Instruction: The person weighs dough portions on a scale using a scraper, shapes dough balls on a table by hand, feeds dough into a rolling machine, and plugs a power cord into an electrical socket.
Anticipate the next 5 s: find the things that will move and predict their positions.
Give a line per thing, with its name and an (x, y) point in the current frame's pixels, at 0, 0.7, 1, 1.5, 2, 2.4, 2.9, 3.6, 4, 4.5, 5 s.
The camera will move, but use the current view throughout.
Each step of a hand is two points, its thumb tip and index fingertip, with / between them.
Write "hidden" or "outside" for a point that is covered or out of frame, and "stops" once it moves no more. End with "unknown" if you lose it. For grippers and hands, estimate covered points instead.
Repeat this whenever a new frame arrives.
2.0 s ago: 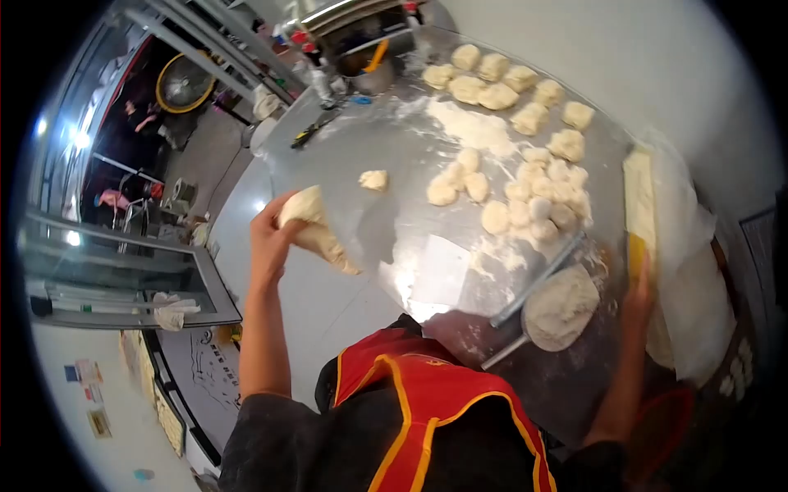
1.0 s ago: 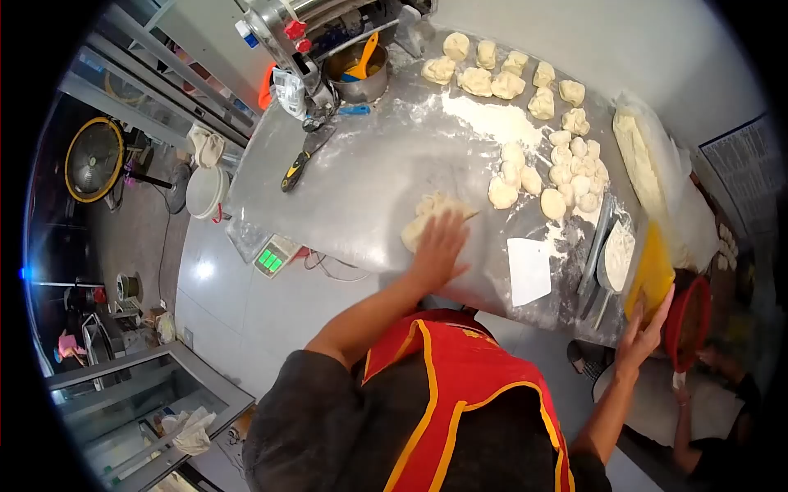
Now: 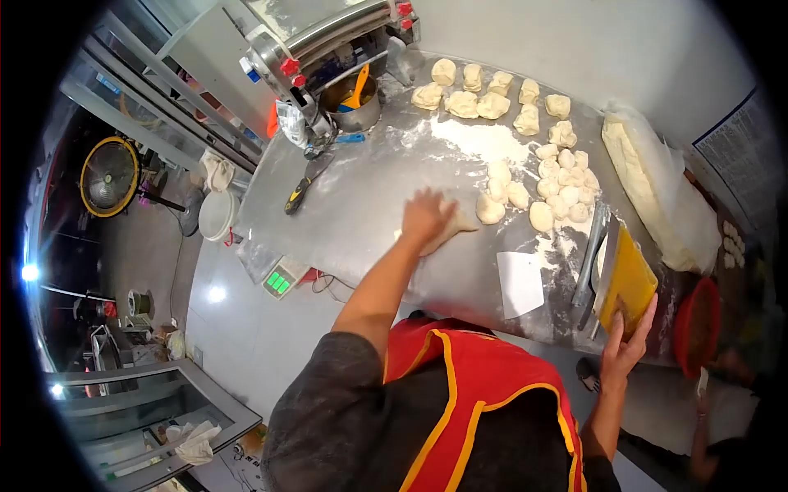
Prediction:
yellow dough scraper: (627, 279) (615, 282) (498, 255) (406, 241) (381, 218) (379, 227) (392, 221) (389, 219) (398, 196) (402, 219) (374, 213)
tapered piece of dough: (441, 228) (404, 211) (413, 219) (422, 218) (426, 211) (426, 211) (426, 211) (426, 211) (426, 211) (419, 211) (415, 209)
rounded dough portion: hidden hidden hidden (399, 242) (380, 238) (283, 308) (264, 266) (265, 251) stops
left hand: (453, 210)/(438, 195) (434, 209)/(415, 197) (396, 235)/(382, 211) (401, 254)/(385, 235) (377, 242)/(369, 234) (282, 308)/(279, 306) (264, 264)/(259, 268) (305, 316)/(310, 319) (333, 295)/(337, 300) (413, 243)/(395, 227) (391, 244)/(385, 233)
right hand: (623, 317)/(652, 296) (615, 318)/(644, 292) (516, 271)/(525, 227) (434, 262)/(413, 221) (406, 236)/(385, 200) (395, 235)/(379, 200) (391, 235)/(403, 224) (390, 232)/(401, 223) (406, 220)/(407, 201) (444, 239)/(407, 209) (399, 224)/(377, 190)

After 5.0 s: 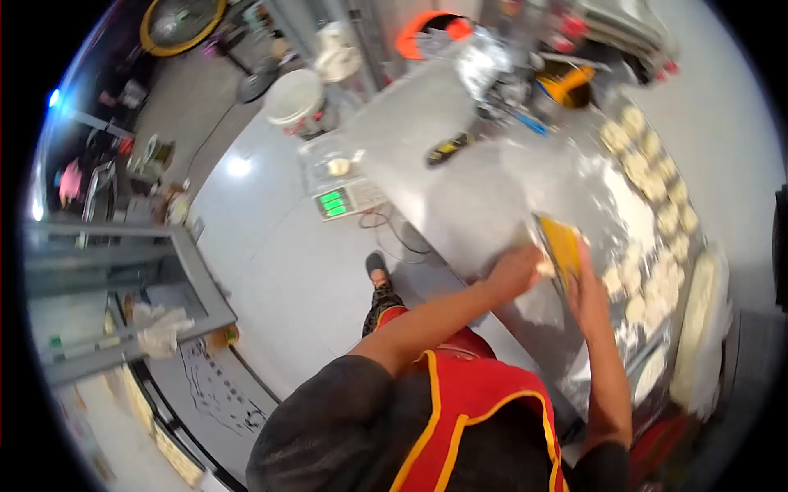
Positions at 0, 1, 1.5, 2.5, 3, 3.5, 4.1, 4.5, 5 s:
yellow dough scraper: (559, 250) (371, 247) (361, 235) (359, 242) (387, 248) (454, 312) (525, 361) (448, 313) (377, 264)
tapered piece of dough: (563, 246) (563, 241) (563, 241) (563, 241) (563, 241) (563, 241) (575, 247) (400, 222) (325, 175)
rounded dough portion: (339, 166) (339, 160) (334, 158) (330, 160) (339, 173) (380, 216) (532, 188) stops
left hand: (535, 274)/(538, 261) (341, 162)/(336, 149) (336, 162)/(326, 153) (330, 195)/(315, 182) (339, 174)/(335, 176) (369, 218)/(377, 197) (567, 269)/(581, 235) (394, 222)/(399, 204) (322, 167)/(318, 174)
right hand: (572, 275)/(585, 238) (374, 257)/(387, 235) (366, 244)/(375, 220) (367, 254)/(370, 225) (389, 271)/(402, 247) (463, 338)/(467, 301) (528, 389)/(548, 355) (466, 339)/(468, 300) (386, 274)/(391, 247)

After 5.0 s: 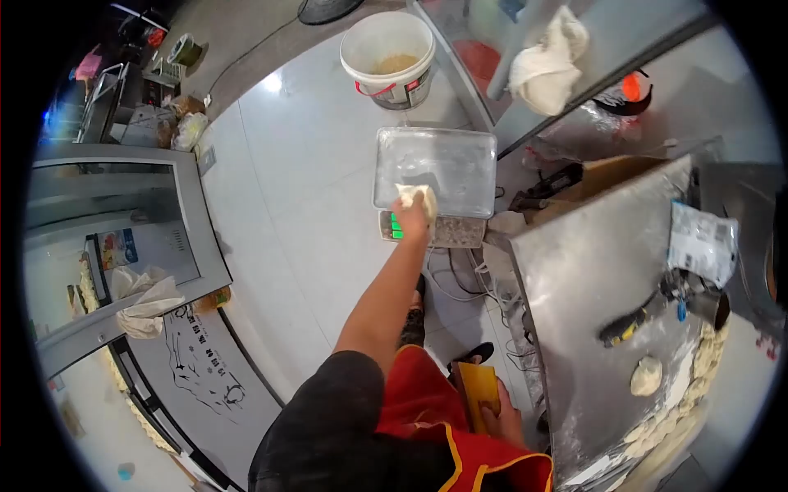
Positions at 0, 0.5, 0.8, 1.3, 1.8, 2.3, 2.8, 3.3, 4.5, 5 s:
yellow dough scraper: (477, 392) (459, 331) (441, 249) (421, 189) (415, 184) (452, 252) (458, 286) (463, 238) (447, 237) (465, 329)
tapered piece of dough: (419, 203) (423, 182) (423, 182) (410, 182) (427, 178) (426, 184) (426, 184) (427, 182) (424, 188) (424, 188)
small dough scrap: hidden hidden hidden hidden hidden (360, 227) (378, 265) hidden (391, 223) (355, 280)
left hand: (420, 193)/(407, 194) (376, 219)/(376, 221) (354, 210)/(349, 208) (410, 192)/(403, 176) (412, 191)/(406, 185) (365, 228)/(363, 226) (378, 253)/(380, 252) (424, 196)/(412, 201) (395, 221)/(394, 222) (350, 259)/(359, 273)
right hand: (485, 410)/(500, 379) (460, 344)/(473, 313) (439, 266)/(453, 233) (424, 209)/(428, 175) (427, 210)/(417, 175) (452, 269)/(460, 230) (462, 303)/(472, 266) (465, 255)/(477, 220) (462, 264)/(452, 223) (477, 347)/(473, 312)

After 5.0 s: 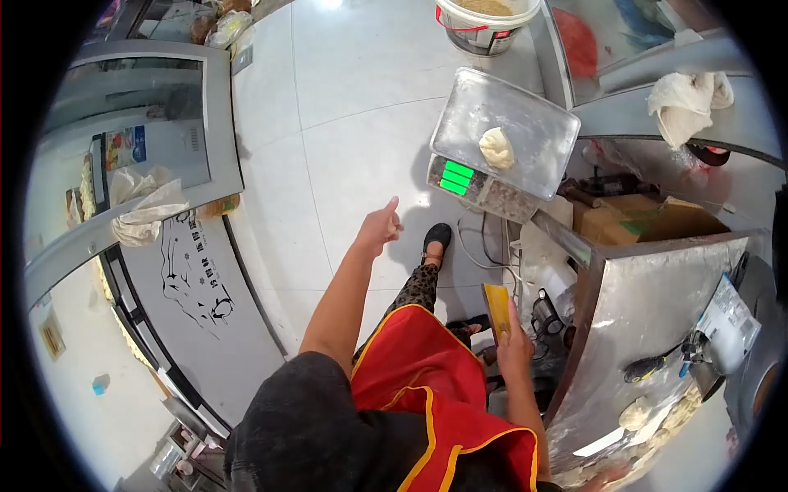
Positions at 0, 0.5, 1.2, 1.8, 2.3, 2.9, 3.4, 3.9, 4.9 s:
yellow dough scraper: (496, 310) (493, 321) (497, 402) (517, 468) (555, 473) (594, 445) (603, 444) stops
tapered piece of dough: (496, 148) (499, 148) (458, 345) (601, 447) stops
small dough scrap: (394, 226) hidden hidden hidden (587, 491) (596, 486) (604, 482) hidden hidden
left hand: (396, 202)/(401, 219) (477, 163)/(492, 136) (465, 369)/(472, 351) (585, 480)/(608, 470) (598, 491)/(593, 488) (598, 473)/(592, 469) (623, 479)/(615, 478) outside/(639, 486) (589, 460)/(619, 454)
right hand: (506, 335)/(514, 299) (505, 346)/(517, 313) (511, 459)/(528, 438) outside outside outside (600, 489)/(615, 485) (649, 488)/(652, 487) (620, 484)/(621, 482)

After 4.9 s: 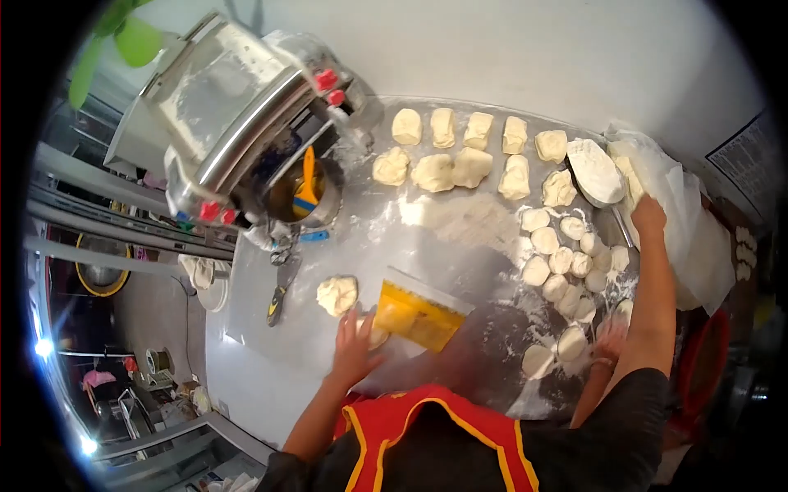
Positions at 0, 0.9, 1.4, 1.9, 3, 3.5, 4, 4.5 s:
yellow dough scraper: (420, 312) (426, 250) (491, 128) (504, 135) stops
tapered piece of dough: (373, 333) (358, 333) stops
oblong dough lump: (515, 177) (515, 177) (515, 177) (516, 177) (443, 262) (424, 287) (414, 285) (405, 275)
creased dough lump: (559, 188) (559, 188) (559, 188) (562, 187) (469, 269) (453, 302) (456, 285) (455, 289)
left hand: (384, 351)/(372, 315) (366, 347)/(350, 325) stops
right hand: (641, 206)/(642, 202) (462, 284)/(446, 266) (515, 151)/(519, 127) (506, 188)/(538, 174) (447, 270)/(457, 263) (429, 301)/(434, 288) (408, 310)/(416, 288) (591, 413)/(656, 408)

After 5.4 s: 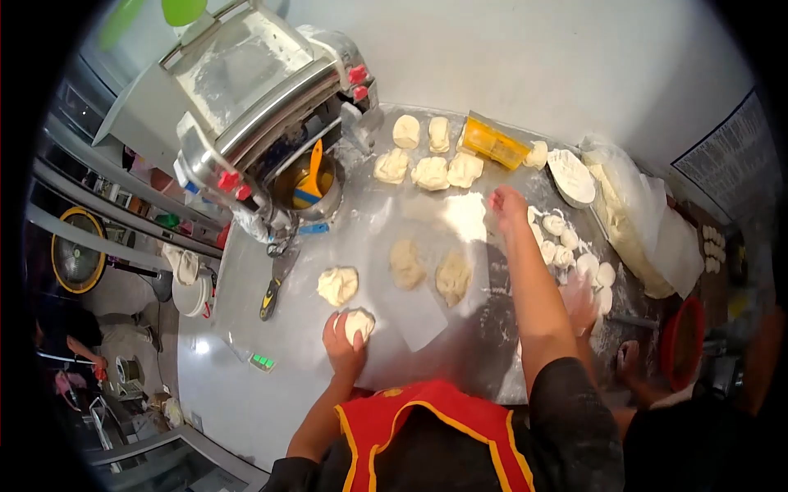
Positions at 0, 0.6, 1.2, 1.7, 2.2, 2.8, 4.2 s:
white plastic scraper: (416, 320) (416, 320) (416, 320) (430, 316) (514, 258) (533, 139) (533, 139)
bunch of small floured dough rounds: (564, 250) (564, 250) (564, 250) (564, 250) (564, 250) (568, 268) (586, 277)
right hand: (498, 185)/(498, 185) (509, 174)/(506, 173) (423, 283)/(430, 266) (413, 338)/(438, 318) (522, 267)/(522, 270) (515, 243)/(513, 224) (447, 299)/(452, 267)

